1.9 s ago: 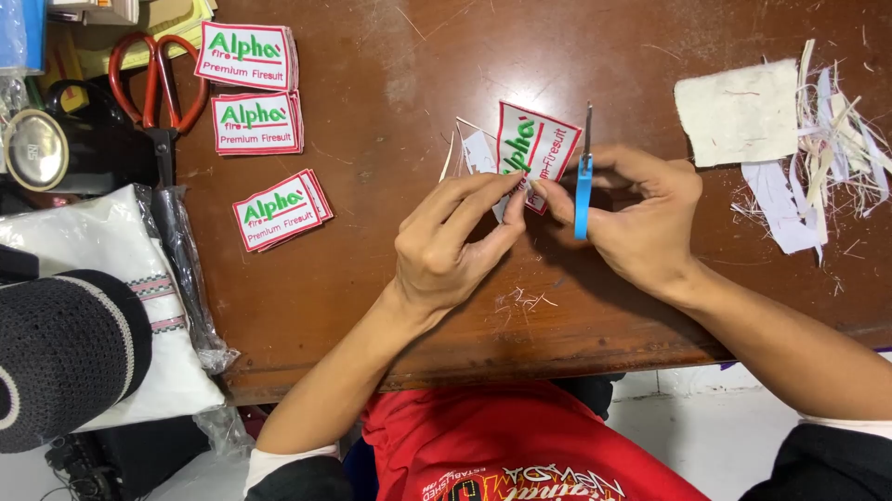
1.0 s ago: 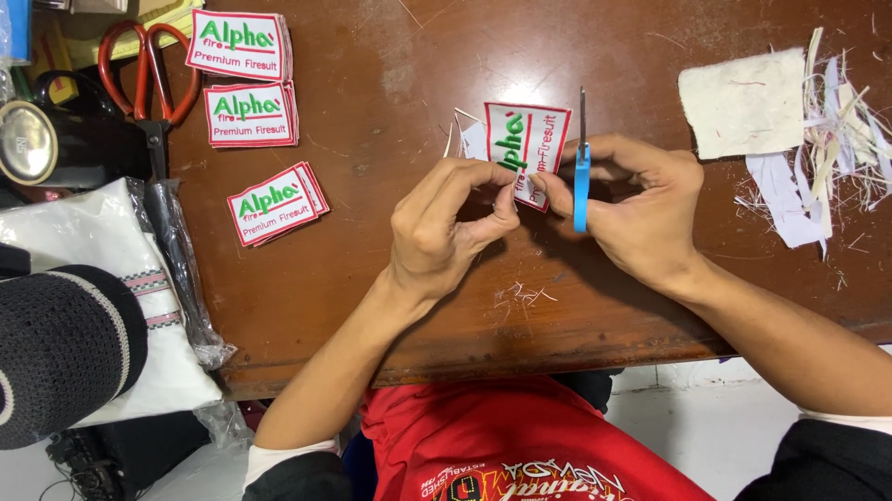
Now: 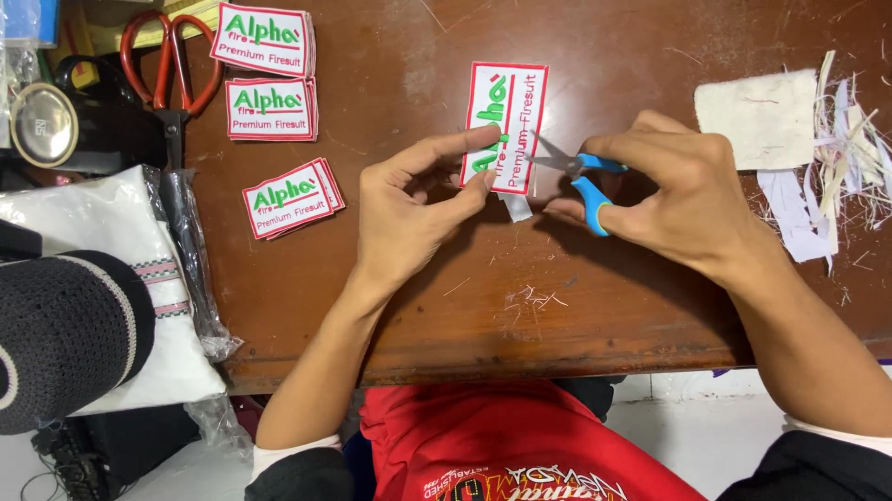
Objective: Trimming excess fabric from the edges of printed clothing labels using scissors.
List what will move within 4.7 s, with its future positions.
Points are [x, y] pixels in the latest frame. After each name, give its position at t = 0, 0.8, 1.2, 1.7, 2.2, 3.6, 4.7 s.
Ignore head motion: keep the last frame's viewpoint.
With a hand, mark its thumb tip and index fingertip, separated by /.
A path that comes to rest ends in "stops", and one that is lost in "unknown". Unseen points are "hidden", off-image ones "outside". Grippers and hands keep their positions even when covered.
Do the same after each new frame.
blue-handled scissors: [577, 167] [564, 181] [566, 181] [567, 182] [578, 172] [556, 196] [553, 200]
red-bordered Alpha clothing label: [503, 129] [502, 150] [503, 153] [504, 158] [502, 158] [497, 187] [494, 194]
left hand: [493, 176]/[491, 136] [486, 191]/[495, 140] [493, 187]/[495, 141] [489, 187]/[497, 144] [481, 185]/[495, 145] [472, 195]/[487, 176] [466, 198]/[487, 173]
right hand: [552, 205]/[583, 158] [580, 194]/[578, 165] [591, 188]/[584, 168] [601, 167]/[590, 160] [618, 162]/[595, 159] [579, 179]/[572, 167] [582, 167]/[581, 179]

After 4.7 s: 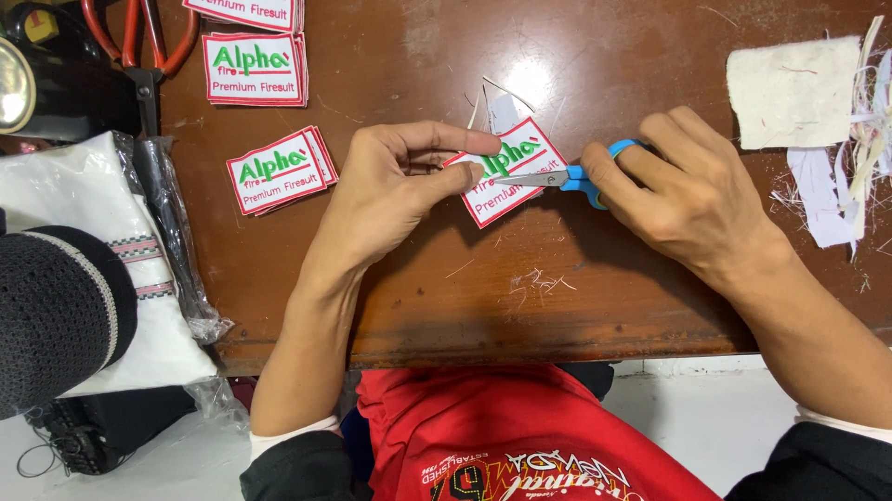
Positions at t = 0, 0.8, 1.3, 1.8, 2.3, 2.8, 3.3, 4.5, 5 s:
blue-handled scissors: [569, 178] [568, 178] [567, 181] [571, 176] [566, 179] [566, 179] [567, 178] [634, 110] [637, 120]
red-bordered Alpha clothing label: [505, 171] [504, 169] [505, 171] [502, 162] [505, 163] [505, 163] [504, 164] [541, 142] [548, 135]
left hand: [474, 176]/[498, 147] [475, 174]/[496, 147] [475, 176]/[498, 148] [474, 168]/[493, 145] [479, 170]/[495, 146] [476, 172]/[495, 149] [475, 171]/[495, 148] [542, 168]/[528, 149] [556, 169]/[546, 141]
right hand: [603, 142]/[600, 155] [604, 152]/[593, 155] [592, 155]/[593, 157] [601, 157]/[597, 154] [597, 154]/[592, 154] [607, 162]/[593, 157] [592, 155]/[594, 157] [569, 157]/[595, 133] [568, 164]/[596, 139]

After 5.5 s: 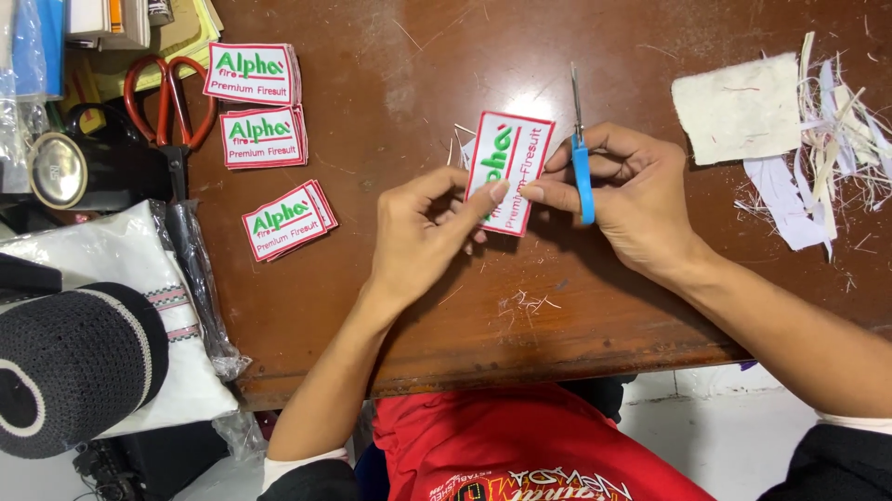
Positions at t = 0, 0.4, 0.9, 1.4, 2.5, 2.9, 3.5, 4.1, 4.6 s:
blue-handled scissors: [580, 149] [566, 163] [536, 239] [534, 241] [523, 240] stops
red-bordered Alpha clothing label: [506, 174] [489, 193] [445, 181] [448, 188] [447, 181] [442, 190] [439, 194] stops
left hand: [499, 193]/[497, 200] [485, 190]/[494, 178] [452, 189]/[452, 175] [455, 193]/[452, 198] [448, 195]/[444, 161] [447, 201]/[443, 173] [444, 204]/[440, 171] [446, 204]/[440, 168] [444, 207]/[439, 175]
right hand: [527, 194]/[552, 167] [521, 208]/[539, 185] [529, 301]/[534, 283] [524, 297]/[536, 292] [535, 294]/[516, 283] [538, 298]/[528, 286] [521, 299]/[536, 284] stops

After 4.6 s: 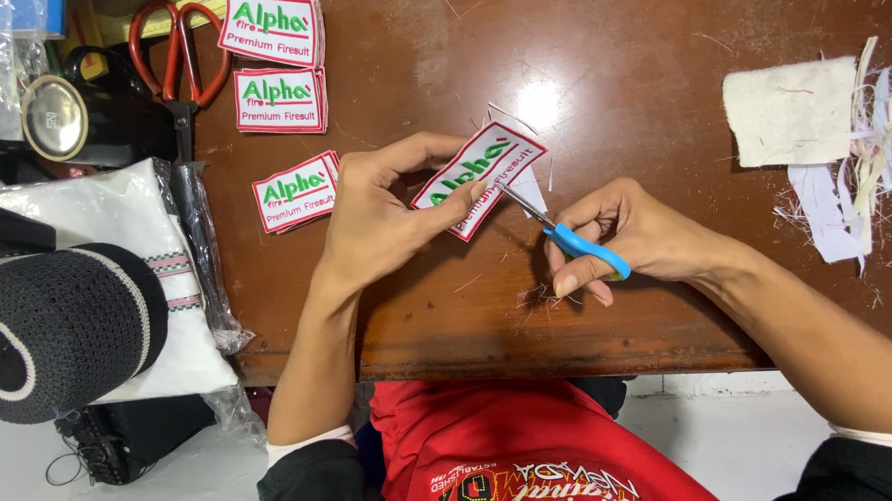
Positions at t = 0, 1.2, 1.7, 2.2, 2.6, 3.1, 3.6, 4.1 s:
blue-handled scissors: [559, 232] [553, 237] [554, 232] [588, 184] [601, 158] [593, 183] [591, 184] [589, 192]
red-bordered Alpha clothing label: [478, 180] [481, 172] [480, 172] [483, 160] [537, 164] [546, 165] [550, 171] [546, 185]
left hand: [482, 188]/[480, 153] [484, 187]/[475, 156] [484, 184]/[473, 150] [492, 174]/[473, 118] [552, 172]/[524, 131] [553, 187]/[568, 169] [557, 179]/[553, 177] [544, 199]/[548, 191]
right hand: [557, 295]/[561, 282] [550, 294]/[539, 273] [549, 292]/[556, 278] [557, 241]/[553, 195] [557, 191]/[557, 182] [567, 200]/[583, 201] [572, 203]/[587, 192] [561, 221]/[571, 207]

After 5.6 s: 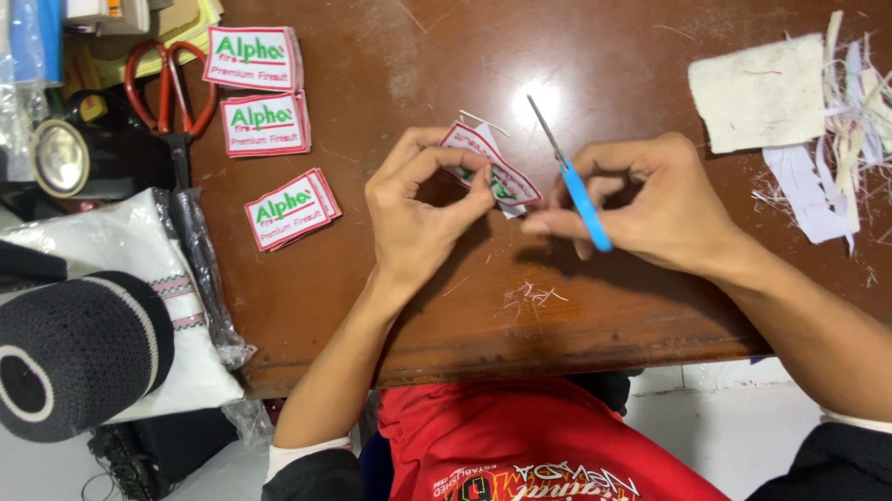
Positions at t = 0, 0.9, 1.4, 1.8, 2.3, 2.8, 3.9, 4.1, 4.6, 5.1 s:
blue-handled scissors: [570, 174] [536, 207] [537, 211] [574, 160] [566, 163] [541, 213] [569, 158] [571, 152] [594, 125] [566, 167]
red-bordered Alpha clothing label: [488, 168] [472, 158] [466, 156] [487, 175] [497, 178] [479, 164] [495, 172] [502, 178] [514, 152] [502, 201]
left hand: [484, 172]/[484, 163] [472, 161]/[464, 156] [467, 159]/[457, 156] [489, 178]/[485, 173] [499, 184]/[494, 181] [475, 168]/[470, 162] [493, 179]/[489, 174] [498, 185]/[497, 179] [497, 199]/[459, 141] [467, 188]/[504, 158]
right hand: [531, 235]/[549, 216] [520, 260]/[531, 262] [519, 268]/[547, 267] [532, 202]/[535, 179] [528, 199]/[538, 196] [525, 271]/[553, 267] [531, 196]/[550, 167] [534, 188]/[545, 188] [553, 169]/[561, 164] [534, 206]/[549, 206]

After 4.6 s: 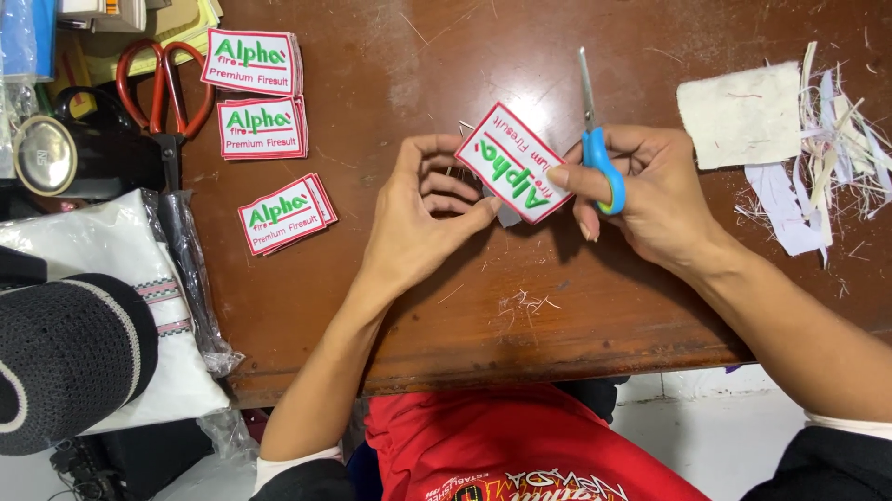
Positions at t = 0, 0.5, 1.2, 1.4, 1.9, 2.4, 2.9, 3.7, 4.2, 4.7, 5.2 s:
blue-handled scissors: [592, 139] [564, 178] [540, 222] [540, 219] [539, 217] [544, 215] [541, 218] [543, 218] [552, 195] [547, 213] [544, 216]
red-bordered Alpha clothing label: [514, 163] [503, 209] [486, 175] stops
left hand: [496, 208]/[460, 151] [473, 196]/[506, 168] [474, 168]/[473, 157] [473, 169]/[472, 157] [474, 175]/[478, 161] [472, 170]/[470, 162] [475, 174]/[475, 163] [472, 174]/[472, 164] [478, 180]/[480, 167] [470, 171]/[471, 167] [474, 173]/[472, 165]
right hand: [552, 179]/[559, 175] [533, 215]/[547, 215] [523, 281]/[551, 272] [522, 277]/[553, 269] [522, 271]/[550, 268] [524, 270]/[555, 265] [524, 272]/[552, 269] [523, 271]/[553, 270] [532, 250]/[544, 248] [531, 269]/[550, 265] [527, 272]/[553, 266]

